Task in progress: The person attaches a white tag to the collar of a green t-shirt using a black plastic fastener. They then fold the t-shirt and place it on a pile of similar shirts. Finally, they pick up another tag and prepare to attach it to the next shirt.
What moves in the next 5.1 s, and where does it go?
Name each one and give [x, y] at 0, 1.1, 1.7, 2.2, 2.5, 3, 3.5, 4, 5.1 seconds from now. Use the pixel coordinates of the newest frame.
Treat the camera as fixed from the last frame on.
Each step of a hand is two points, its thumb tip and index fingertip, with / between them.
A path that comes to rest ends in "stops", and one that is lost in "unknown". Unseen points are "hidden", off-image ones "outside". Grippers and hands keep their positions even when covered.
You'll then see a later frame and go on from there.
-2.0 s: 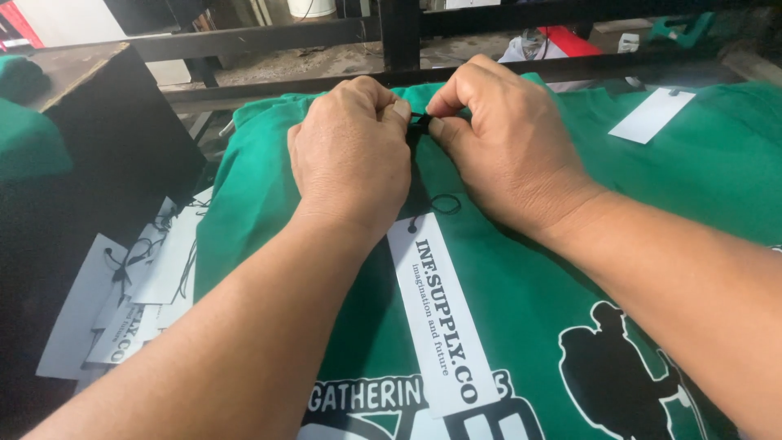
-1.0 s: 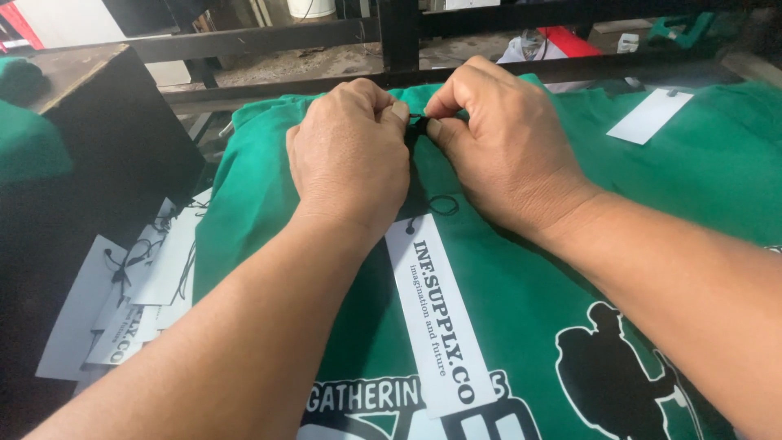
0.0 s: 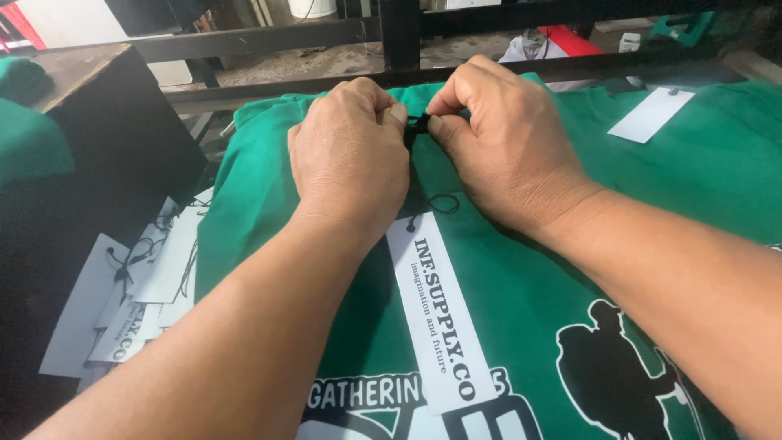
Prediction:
white hang tag with black cord fastener: [434, 295] [449, 296] [444, 296] [442, 296] [441, 295] [443, 295] [450, 292] [461, 289] [439, 284]
left hand: [394, 108]/[396, 123] [404, 111]/[407, 127] [408, 116]/[406, 132] [406, 114]/[405, 129] [404, 112]/[405, 128] [402, 106]/[404, 123] [394, 103]/[398, 111] [397, 111]/[399, 108] [396, 113]/[393, 132]
right hand: [437, 122]/[446, 124] [436, 124]/[434, 123] [428, 127]/[431, 127] [433, 125]/[435, 128] [438, 121]/[435, 123] [480, 113]/[456, 101] [433, 123]/[436, 119] [407, 109]/[408, 113] [460, 101]/[438, 102]

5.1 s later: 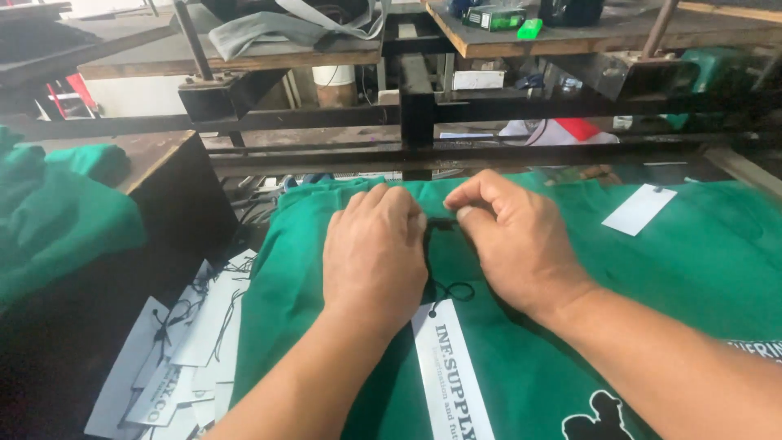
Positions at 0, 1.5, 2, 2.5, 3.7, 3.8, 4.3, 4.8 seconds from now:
left hand: [413, 216]/[410, 230] [411, 215]/[408, 228] [419, 212]/[414, 225] [415, 202]/[413, 218] [412, 204]/[416, 218] [412, 204]/[416, 220] [405, 207]/[415, 222] [416, 205]/[420, 218]
right hand: [467, 211]/[449, 209] [450, 222]/[450, 220] [448, 223]/[447, 224] [448, 221]/[451, 228] stops

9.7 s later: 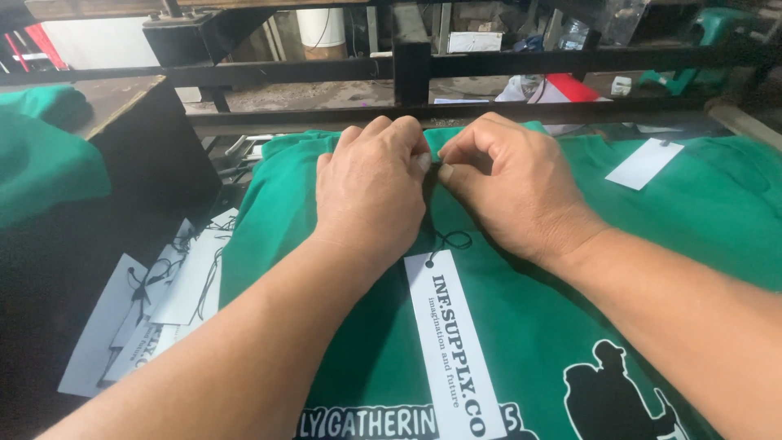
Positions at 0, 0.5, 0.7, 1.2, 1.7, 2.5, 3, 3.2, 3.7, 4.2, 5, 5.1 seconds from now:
right hand: [446, 170]/[448, 167] [455, 166]/[458, 169] [457, 158]/[463, 171] [453, 157]/[457, 167] [454, 164]/[453, 167] stops

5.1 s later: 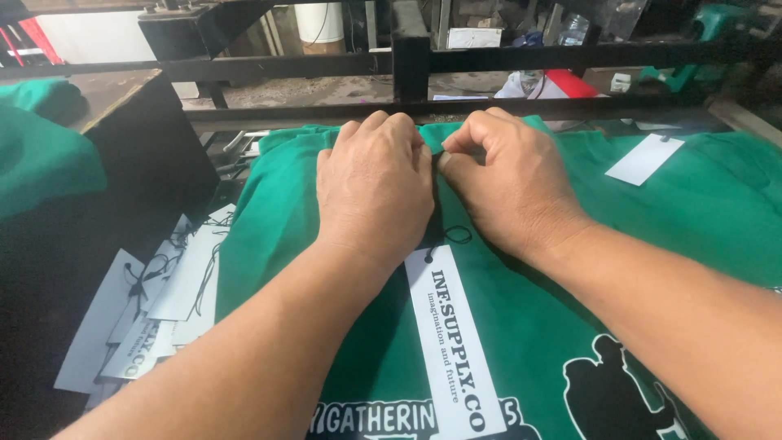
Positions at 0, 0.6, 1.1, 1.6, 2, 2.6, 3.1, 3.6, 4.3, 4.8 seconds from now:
left hand: [420, 145]/[413, 163] [412, 147]/[411, 162] [410, 148]/[415, 160] [417, 147]/[418, 164] [403, 127]/[410, 141] [415, 157]/[414, 168] [413, 160]/[418, 171] [429, 160]/[425, 173] [424, 146]/[416, 164] [420, 160]/[417, 173]

